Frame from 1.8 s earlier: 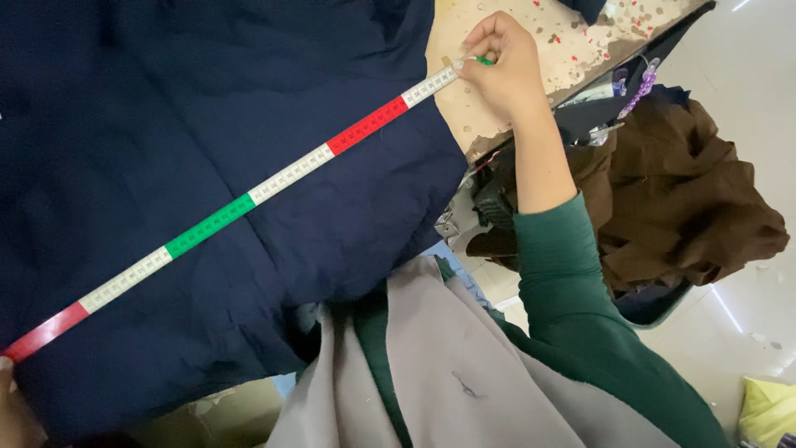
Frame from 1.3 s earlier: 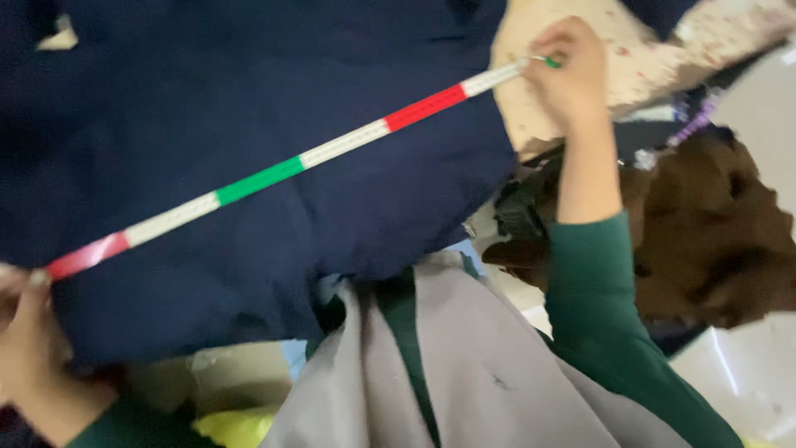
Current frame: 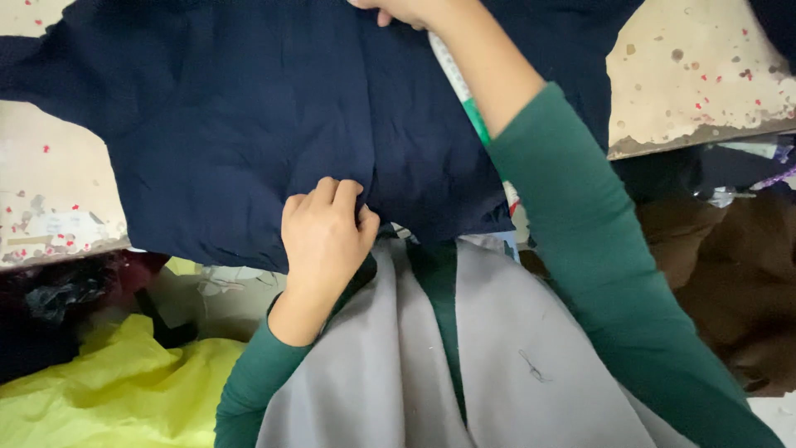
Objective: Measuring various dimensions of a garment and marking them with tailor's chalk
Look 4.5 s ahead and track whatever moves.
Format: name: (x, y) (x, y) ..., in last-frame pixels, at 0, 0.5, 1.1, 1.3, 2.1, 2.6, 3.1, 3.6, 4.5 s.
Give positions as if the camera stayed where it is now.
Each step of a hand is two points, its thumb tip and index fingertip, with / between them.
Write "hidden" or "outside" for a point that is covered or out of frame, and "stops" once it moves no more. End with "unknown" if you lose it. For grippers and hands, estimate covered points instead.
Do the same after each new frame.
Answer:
multicolored measuring tape: hidden hidden outside outside (627, 179) (607, 31) (637, 146) (631, 160) outside
navy long-sleeved garment: (361, 87) (358, 77) (369, 78) (370, 78) (390, 25) (386, 25) (384, 27) (400, 31) (339, 68)
left hand: (359, 204)/(354, 194) (380, 193)/(385, 191) (393, 199)/(396, 194) (396, 204)/(399, 198) (394, 142)/(397, 94) (392, 146)/(394, 93) (393, 143)/(396, 92) (394, 141)/(395, 90) (375, 152)/(372, 96)

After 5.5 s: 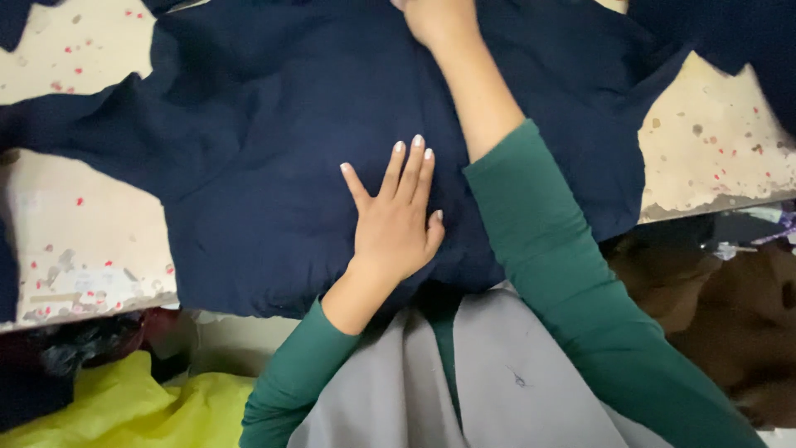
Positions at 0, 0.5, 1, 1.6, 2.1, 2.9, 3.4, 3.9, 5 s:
multicolored measuring tape: hidden hidden hidden outside outside (539, 177) (359, 142) stops
navy long-sleeved garment: (404, 112) (411, 118) (405, 129) (408, 129) (405, 122) (413, 129) (413, 129) (417, 129) (424, 129)
left hand: (436, 214)/(430, 152) (445, 239)/(429, 172) (450, 267)/(428, 178) (448, 261)/(433, 182) (443, 262)/(434, 184) (451, 254)/(437, 219) (245, 241)/(254, 216) (162, 208)/(152, 212) (176, 204)/(140, 195)

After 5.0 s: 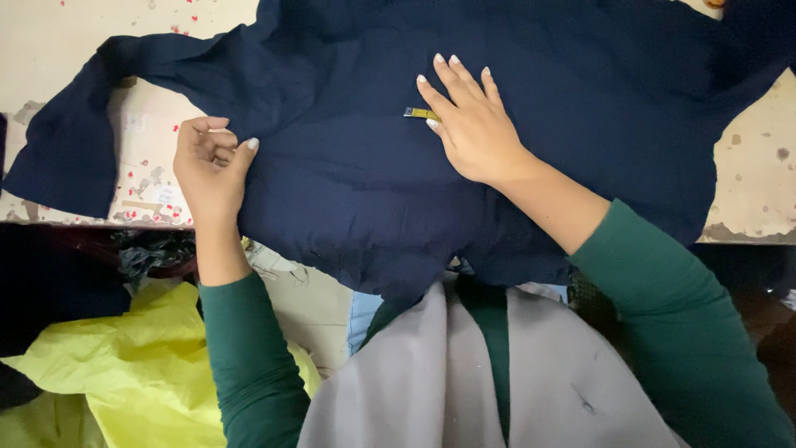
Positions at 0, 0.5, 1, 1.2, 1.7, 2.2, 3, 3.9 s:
multicolored measuring tape: (422, 113) (421, 114) (421, 115) (421, 114) (421, 115) (508, 235) (264, 155) (271, 149)
left hand: (250, 141)/(224, 127) (237, 141)/(229, 124) (238, 143)/(225, 128) (238, 142)/(226, 131) (239, 144)/(232, 141) (246, 151)/(232, 144) (220, 152)/(231, 140) (249, 143)/(233, 138)
right hand: (434, 122)/(420, 82) (435, 122)/(421, 83) (435, 122)/(420, 83) (434, 122)/(420, 83) (434, 122)/(419, 83) (322, 95)/(352, 106) (273, 163)/(281, 150) (280, 161)/(281, 129)

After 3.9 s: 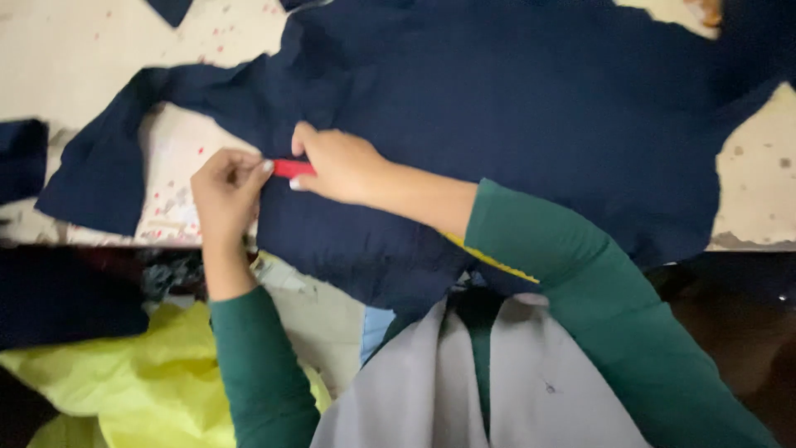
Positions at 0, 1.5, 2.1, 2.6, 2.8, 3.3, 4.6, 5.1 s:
multicolored measuring tape: (291, 168) (496, 155) (502, 153) (501, 157) (496, 142) (579, 161) (604, 162) (567, 187)
navy long-sleeved garment: (491, 131) (491, 131) (491, 131) (491, 131) (491, 131) (491, 131) (482, 141) (477, 148)
left hand: (270, 163)/(255, 159) (248, 157)/(239, 154) (262, 157)/(254, 156) (257, 157)/(251, 157) (257, 155)/(258, 157) (486, 68)/(475, 20) (464, 28)/(459, 52) (474, 34)/(471, 44)
right hand: (300, 179)/(301, 149) (756, 146)/(766, 149) (752, 154)/(768, 148) (762, 155)/(776, 156) (700, 238)/(700, 225) outside outside (511, 45)/(512, 59)

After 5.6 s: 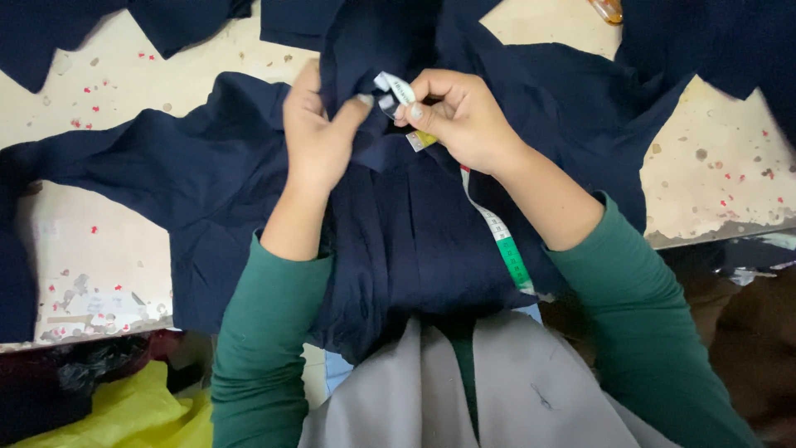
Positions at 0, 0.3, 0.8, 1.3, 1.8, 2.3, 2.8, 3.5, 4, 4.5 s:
multicolored measuring tape: (500, 234) (501, 235) (502, 235) (522, 213) (522, 209) (531, 237) (534, 226) (533, 228) (594, 252) (427, 209)
navy long-sleeved garment: (398, 193) (399, 194) (401, 188) (403, 175) (397, 169) (398, 183) (401, 185) (405, 180) (423, 196) (412, 202)
left hand: (368, 98)/(360, 74) (364, 98)/(350, 60) (331, 90)/(306, 29) (327, 89)/(269, 17) (130, 0)/(130, 17) (36, 118)/(30, 129) (76, 162)/(48, 174) (150, 177)/(129, 182) (350, 233)/(335, 212) (386, 238)/(378, 216)
right hand: (405, 109)/(400, 113) (397, 118)/(392, 121) (410, 100)/(410, 47) (448, 98)/(454, 46) (464, 70)/(470, 40) (435, 154)/(440, 152) (458, 144)/(462, 139) (459, 144)/(456, 126) (562, 100)/(551, 115) (439, 204)/(438, 193)

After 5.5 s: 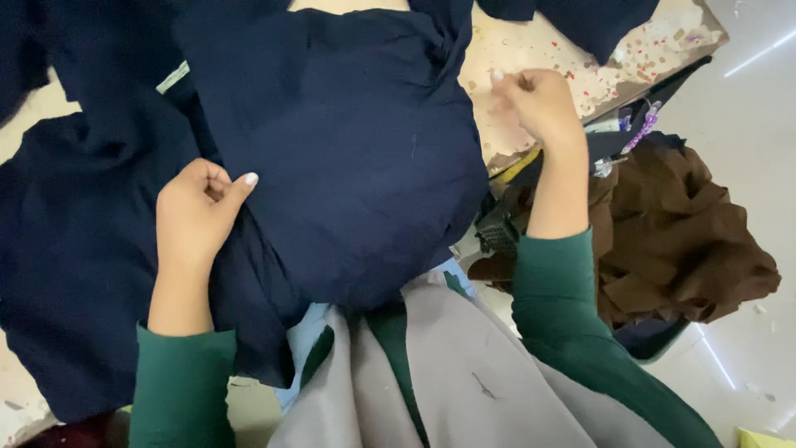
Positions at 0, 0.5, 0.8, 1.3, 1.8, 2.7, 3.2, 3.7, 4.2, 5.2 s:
multicolored measuring tape: (520, 165) (513, 160) (509, 193) (390, 107) (262, 14) (384, 31) (331, 100) (248, 114) (218, 110) (409, 192)
navy long-sleeved garment: (243, 199) (247, 194) (259, 198) (266, 189) (263, 169) (239, 152) (247, 188) (242, 195) (249, 193) (220, 211)
left hand: (249, 177)/(226, 192) (245, 166)/(230, 175) (268, 190)/(250, 178) (264, 206)/(229, 162) (73, 64)/(66, 72) outside (20, 196)/outside outside outside (320, 284)/(300, 294)
right hand: (490, 72)/(494, 103) (487, 85)/(500, 89) (496, 139)/(495, 142) (463, 83)/(449, 49) (253, 32)/outside outside (180, 124)/(158, 102) (113, 33)/(143, 43) (68, 122)/(41, 108) (288, 49)/(272, 53)

